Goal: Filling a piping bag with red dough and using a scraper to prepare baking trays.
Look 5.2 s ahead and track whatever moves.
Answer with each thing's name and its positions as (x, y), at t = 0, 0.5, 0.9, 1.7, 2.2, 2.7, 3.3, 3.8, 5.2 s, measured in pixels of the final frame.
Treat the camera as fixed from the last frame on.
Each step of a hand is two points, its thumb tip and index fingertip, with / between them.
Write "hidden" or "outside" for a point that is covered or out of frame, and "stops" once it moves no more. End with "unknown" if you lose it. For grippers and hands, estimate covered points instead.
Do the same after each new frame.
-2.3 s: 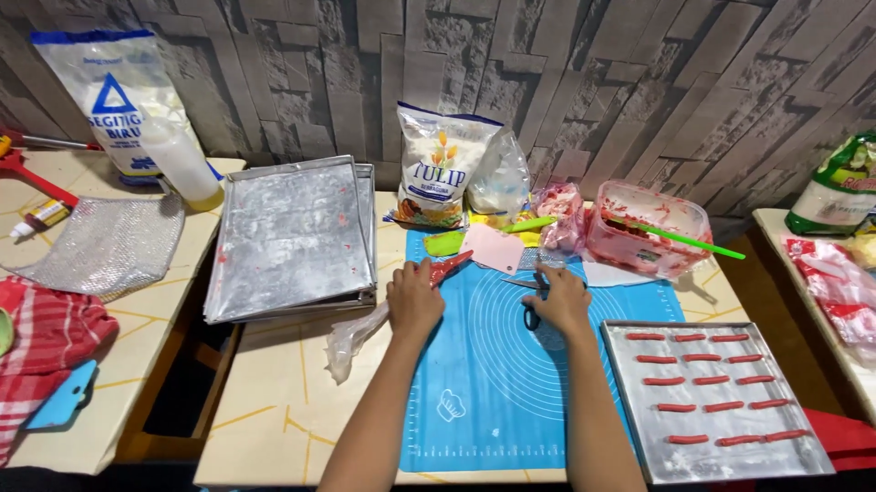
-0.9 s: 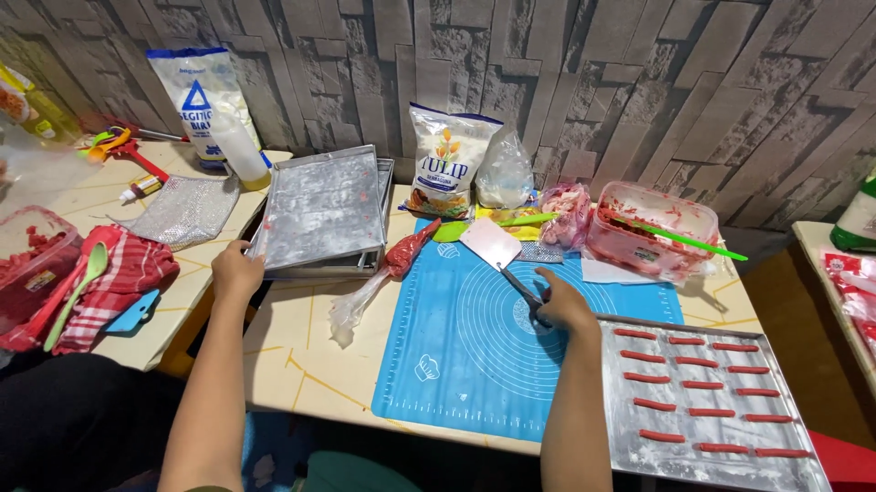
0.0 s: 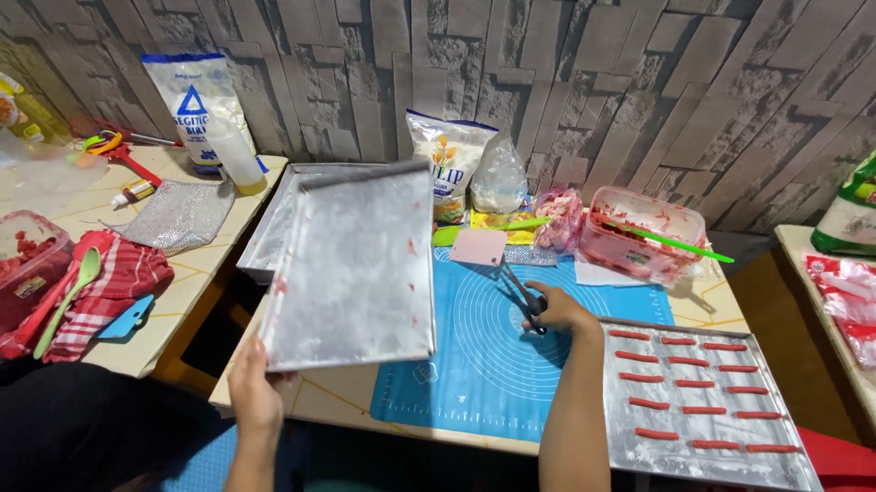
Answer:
empty metal baking tray: (356, 267) (364, 325) (379, 347) (379, 347) (455, 327) (469, 330) stops
black-handled scissors: (527, 298) (551, 274) (536, 226) (535, 253) stops
pink plastic scraper: (478, 246) (478, 246) (478, 246) (471, 252) (561, 240) (517, 260) (470, 277) (426, 289) (419, 303)
left hand: (260, 341)/(264, 322) (263, 404)/(268, 383) (287, 427)/(293, 397) (288, 424)/(293, 398) (376, 371)/(374, 344) (418, 294)/(412, 279) (415, 277)/(419, 269) (421, 285)/(423, 274) (420, 283)/(425, 273)
right hand: (521, 327)/(522, 284) (532, 273)/(543, 264) (544, 242)/(551, 239) (484, 273)/(503, 248) (598, 228)/(599, 235) (528, 246)/(552, 221) (476, 281)/(476, 251) (443, 307)/(422, 311) (424, 308)/(421, 318)

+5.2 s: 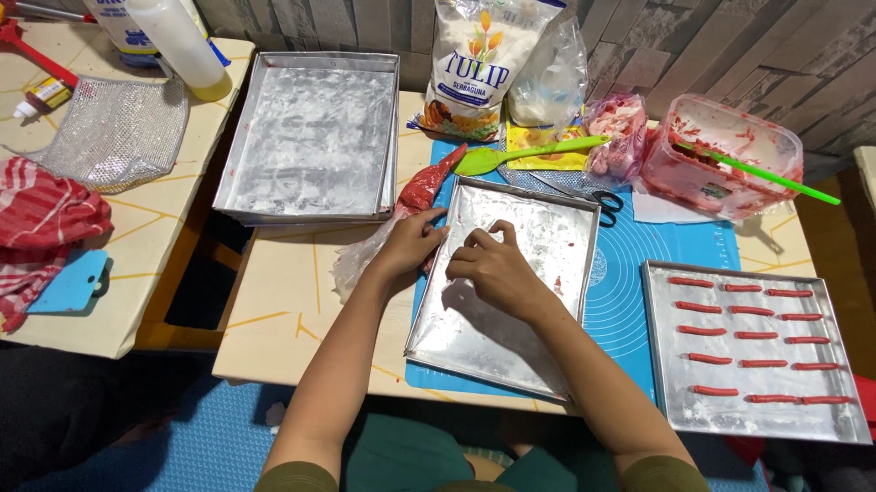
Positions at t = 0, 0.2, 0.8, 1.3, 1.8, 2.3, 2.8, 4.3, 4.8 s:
pink plastic scraper: (458, 272) (456, 274) (629, 198) (688, 199) (677, 190) (694, 189) (686, 181) (656, 175) (653, 179)
crumpled red-stained tissue: hidden hidden hidden (633, 118) (640, 102) (649, 73) (639, 83) (619, 175) (630, 81)
left hand: (443, 229)/(446, 213) (443, 229)/(445, 212) (449, 239)/(445, 218) (520, 193)/(508, 194) (627, 114)/(624, 101) (639, 69)/(638, 67) (613, 73)/(608, 66) (629, 173)/(614, 153) (625, 91)/(631, 78)
right hand: (455, 267)/(452, 279) (465, 261)/(457, 272) (656, 185)/(644, 177) (681, 199)/(736, 207) (669, 193)/(724, 202) (683, 194)/(731, 194) (683, 186)/(717, 183) (652, 178)/(665, 169) (646, 185)/(666, 177)

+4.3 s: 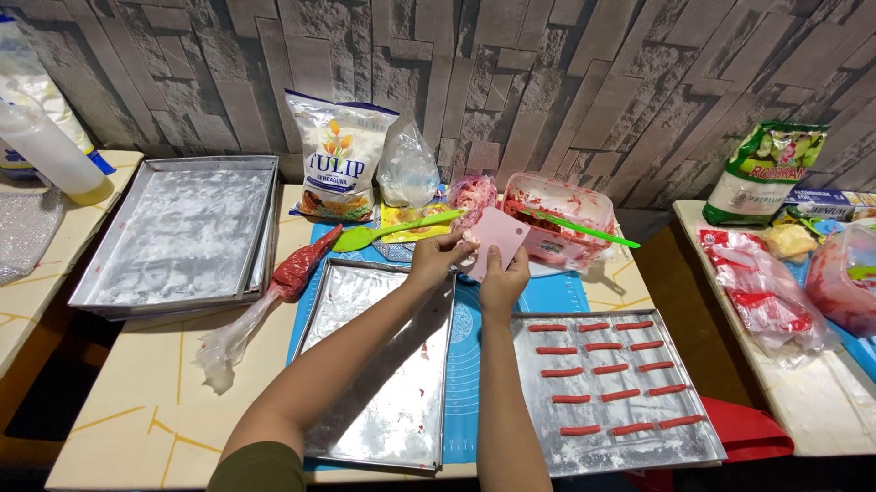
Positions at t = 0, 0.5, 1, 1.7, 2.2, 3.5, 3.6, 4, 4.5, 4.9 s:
pink plastic scraper: (495, 242) (503, 246) (513, 241) (513, 240) (510, 241) (420, 272) (419, 272) (419, 284) (418, 279) (406, 302)
crumpled red-stained tissue: (467, 245) (466, 169) (476, 232) (423, 222) (446, 205) stops
left hand: (478, 243)/(468, 226) (468, 176)/(471, 166) (480, 234)/(481, 221) (427, 216)/(420, 206) (423, 217)/(420, 206) unknown
right hand: (492, 245)/(502, 236) (498, 251)/(514, 243) (512, 248)/(528, 241) (516, 244)/(524, 237) (513, 245)/(523, 238) (431, 275)/(426, 271) (433, 274)/(427, 271) (427, 280)/(426, 270) (427, 278)/(428, 263) (416, 299)/(414, 281)

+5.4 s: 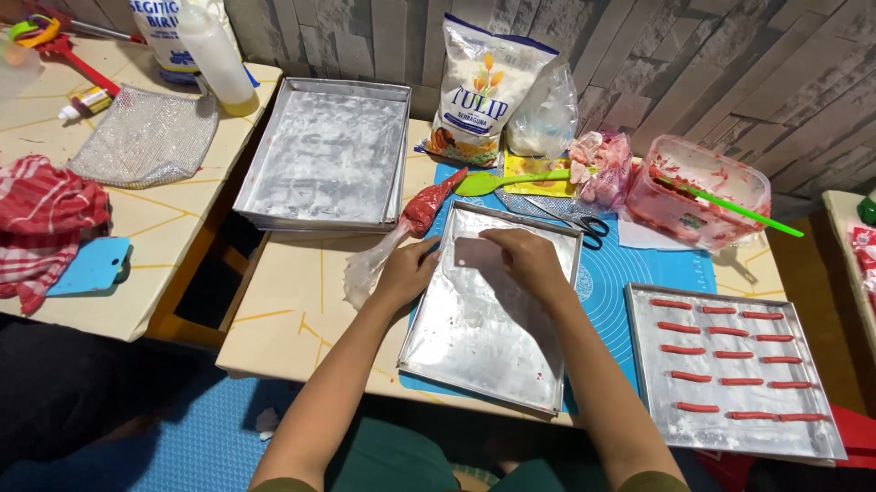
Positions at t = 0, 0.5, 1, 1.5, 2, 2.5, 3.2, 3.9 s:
pink plastic scraper: (478, 253) (505, 250) (524, 267) (532, 249) (535, 252) (529, 259) (472, 229) (455, 306)
right hand: (506, 251)/(485, 234) (534, 260)/(508, 244) (558, 275)/(538, 260) (559, 260)/(543, 246) (564, 267)/(548, 249) (552, 270)/(540, 257) (491, 240)/(490, 231) (490, 308)/(467, 289)

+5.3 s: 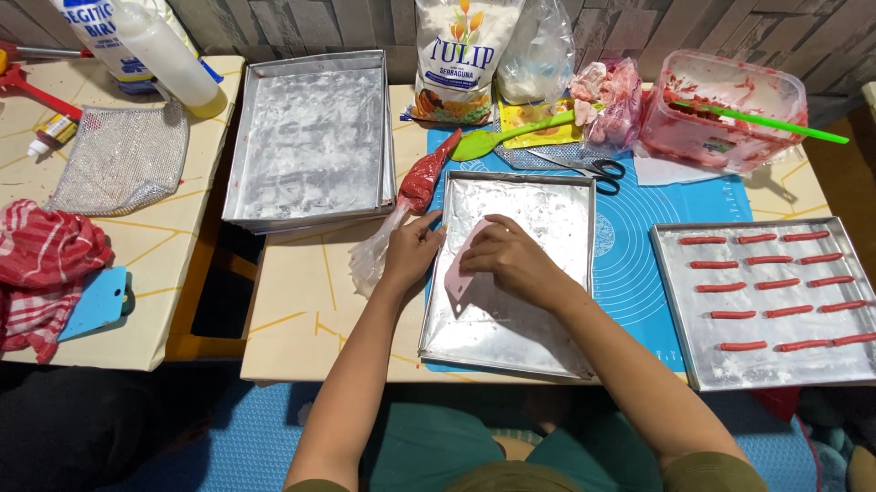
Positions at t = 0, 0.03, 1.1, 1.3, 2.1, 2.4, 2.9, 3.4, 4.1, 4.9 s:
pink plastic scraper: (463, 267) (461, 264) (454, 268) (454, 273) (445, 290) (447, 301) (446, 302) (485, 321) (541, 270) (550, 309)
right hand: (473, 257)/(459, 269) (473, 256)/(459, 268) (484, 253)/(457, 266) (482, 252)/(457, 266) (461, 270)/(447, 285) (467, 291)/(448, 304) (459, 290)/(449, 306) (510, 297)/(485, 308) (574, 273)/(561, 269) (574, 305)/(563, 298)

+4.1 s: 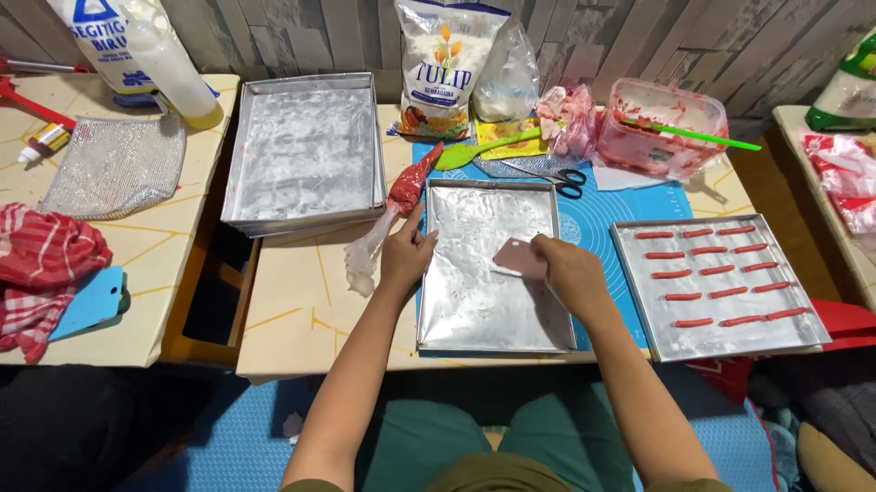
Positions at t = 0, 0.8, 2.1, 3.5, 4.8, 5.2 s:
pink plastic scraper: (520, 258) (529, 295) (562, 237) (615, 150) (623, 146) (612, 148)
crumpled red-stained tissue: (553, 112) (553, 112) (553, 112) (573, 94) (574, 157) (557, 163)
left hand: (433, 235)/(420, 205) (426, 235)/(419, 210) (431, 238)/(422, 215) (564, 123)/(573, 76) (589, 159)/(575, 153) (566, 166)/(555, 150)
right hand: (548, 260)/(538, 256) (550, 290)/(540, 284) (573, 240)/(586, 214) (619, 159)/(625, 160) (611, 158)/(634, 154) (599, 164)/(624, 150)

